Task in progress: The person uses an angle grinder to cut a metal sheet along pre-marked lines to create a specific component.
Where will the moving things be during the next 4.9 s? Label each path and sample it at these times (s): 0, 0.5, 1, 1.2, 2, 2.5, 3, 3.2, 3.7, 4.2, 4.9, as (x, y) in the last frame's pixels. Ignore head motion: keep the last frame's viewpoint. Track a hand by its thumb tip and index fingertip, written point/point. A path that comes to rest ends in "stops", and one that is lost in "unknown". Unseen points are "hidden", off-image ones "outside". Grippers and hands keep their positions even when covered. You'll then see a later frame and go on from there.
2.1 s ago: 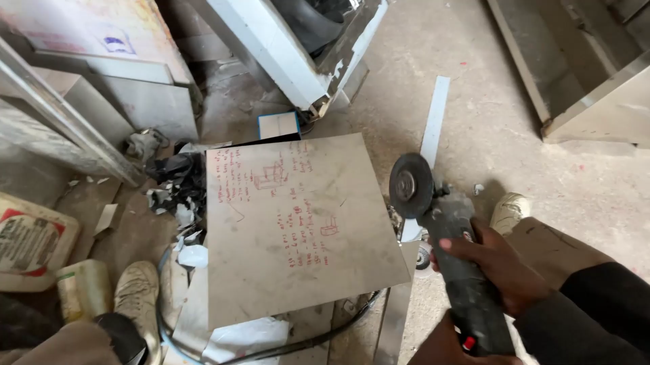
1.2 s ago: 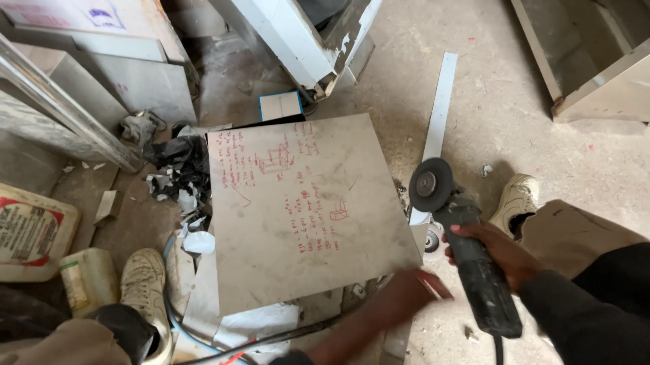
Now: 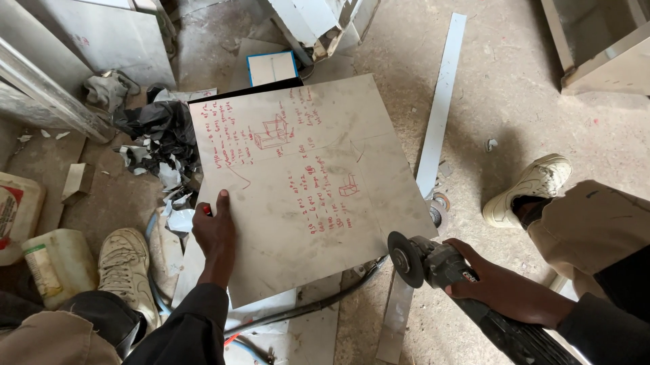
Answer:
black angle grinder: (477, 296) (477, 297) (478, 296) (478, 300) (471, 285) (474, 280) (476, 279) (475, 280) (474, 269) stops
left hand: (221, 192)/(212, 218) (219, 192)/(213, 218) (218, 193)/(214, 218) (218, 193)/(213, 218) (215, 194)/(213, 219) (216, 196)/(216, 220) (216, 197)/(218, 221) (216, 198)/(221, 219) (217, 198)/(221, 220) (218, 198)/(223, 219) (217, 198)/(226, 217)
right hand: (447, 290)/(441, 241) (446, 291)/(441, 242) (446, 291)/(431, 244) (446, 293)/(436, 251) (440, 275)/(426, 230) (442, 273)/(425, 227) (444, 271)/(437, 227) (448, 275)/(433, 226) (440, 264)/(433, 218) (437, 255)/(436, 210) (441, 257)/(433, 209)

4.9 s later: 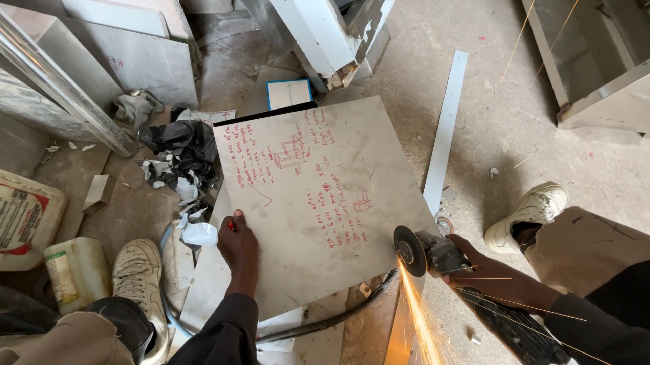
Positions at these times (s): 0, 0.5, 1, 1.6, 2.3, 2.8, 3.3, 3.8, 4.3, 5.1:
black angle grinder: (479, 287) (479, 288) (476, 291) (468, 266) (464, 258) (473, 280) (469, 274) (462, 249) (456, 244) (461, 250)
right hand: (449, 279)/(440, 232) (446, 277)/(445, 233) (442, 282)/(435, 239) (439, 257)/(440, 217) (428, 250)/(433, 204) (437, 274)/(442, 229) (439, 267)/(439, 224) (432, 242)/(423, 206) (427, 237)/(423, 208) (431, 241)/(430, 204)

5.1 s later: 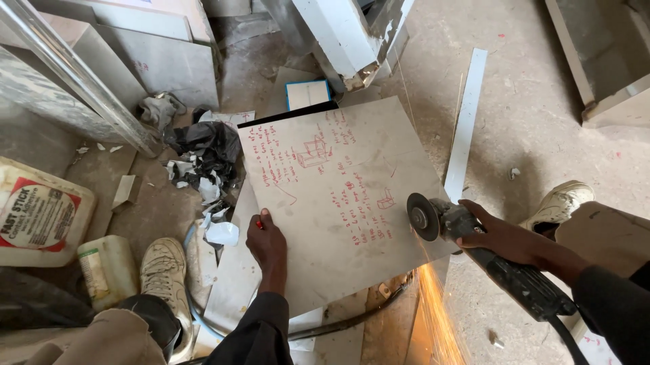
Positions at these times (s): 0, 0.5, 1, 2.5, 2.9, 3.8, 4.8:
black angle grinder: (490, 249) (487, 247) (482, 235) (484, 240) (477, 225) (465, 211) (472, 221)
right hand: (459, 240)/(455, 203) (458, 238)/(457, 200) (452, 227)/(448, 194) (453, 233)/(453, 196) (448, 217)/(445, 184) (437, 202)/(442, 168) (443, 215)/(437, 180)

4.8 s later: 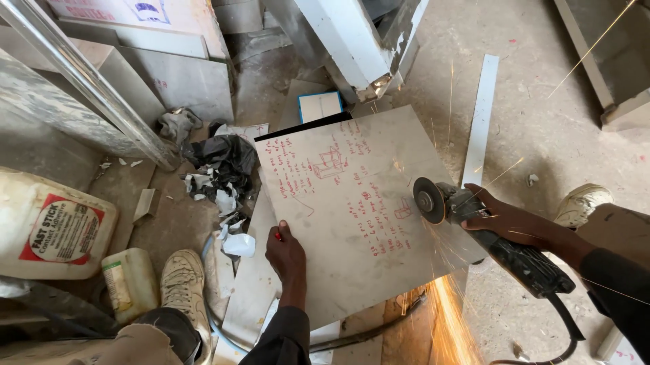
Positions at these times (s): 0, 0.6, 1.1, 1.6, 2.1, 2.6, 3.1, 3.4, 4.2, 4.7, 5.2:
black angle grinder: (494, 231) (485, 220) (479, 211) (474, 203) (470, 198) (465, 193) (485, 216) (484, 218) (479, 212) (473, 202) (470, 201)
right hand: (463, 225)/(455, 189) (456, 212)/(453, 178) (452, 203)/(448, 174) (448, 196)/(445, 166) (445, 192)/(445, 159) (426, 186)/(438, 148) (456, 208)/(456, 171) (458, 213)/(461, 171) (453, 204)/(456, 168) (448, 197)/(449, 163) (446, 195)/(447, 163)

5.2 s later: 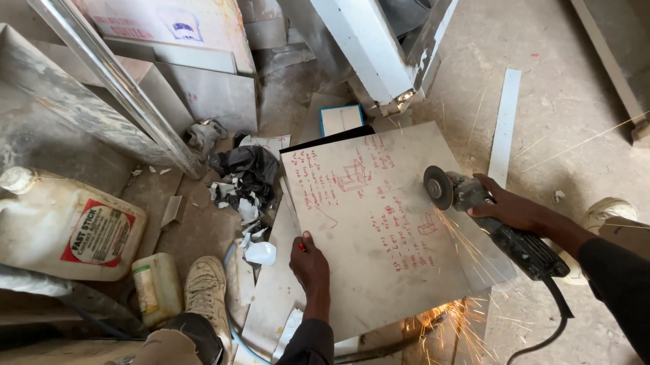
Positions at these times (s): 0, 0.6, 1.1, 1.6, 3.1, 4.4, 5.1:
black angle grinder: (496, 218) (498, 219) (523, 218) (648, 239) outside (641, 271) (581, 300)
metal sheet with red writing: (386, 222) (387, 223) (387, 224) (369, 235) (416, 216) (417, 199) (416, 189)
red-ended pencil: (302, 246) (303, 246) (302, 248) (322, 328) (345, 269) (339, 210) (353, 224)
left hand: (304, 234)/(313, 253) (305, 235)/(314, 252) (301, 236)/(314, 251) (315, 318)/(338, 322) (348, 261)/(353, 264) (345, 203)/(342, 203) (357, 227)/(352, 220)
right hand: (471, 211)/(471, 178) (471, 210)/(473, 175) (496, 207)/(501, 164) (617, 223)/(609, 160) (648, 222)/(645, 163) (602, 247)/(597, 197) (548, 285)/(540, 235)

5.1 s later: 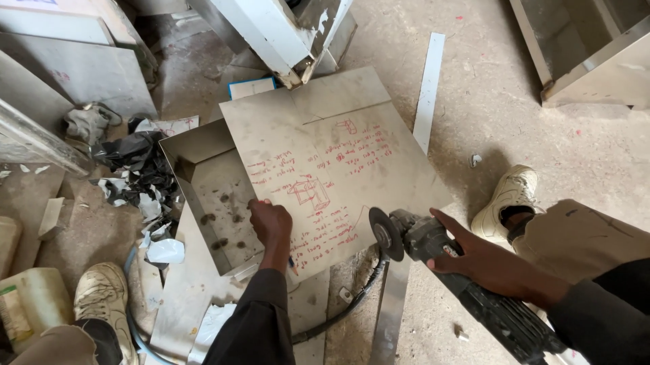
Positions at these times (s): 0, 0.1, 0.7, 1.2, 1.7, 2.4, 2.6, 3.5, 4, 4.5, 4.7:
black angle grinder: (459, 272) (463, 267) (517, 224) (515, 224) (462, 280) (451, 284) (452, 285) (447, 271) (439, 260) (433, 249) (440, 259)
metal sheet with red writing: (330, 167) (333, 169) (343, 145) (325, 158) (340, 161) stops
red-ended pencil: (266, 210) (267, 208) (261, 174) (270, 187) (268, 201) stops
left hand: (270, 213)/(266, 206) (269, 206)/(262, 202) (272, 177)/(263, 175) (274, 183)/(274, 193) (269, 195)/(277, 203) stops
right hand: (427, 261)/(432, 208) (428, 255)/(435, 204) (481, 210)/(493, 143) (482, 211)/(492, 148) (434, 270)/(435, 220) (422, 277)/(427, 229) (422, 279)/(426, 231) (420, 266)/(419, 220) (410, 255)/(416, 210) (402, 243)/(411, 202) (411, 256)/(418, 212)

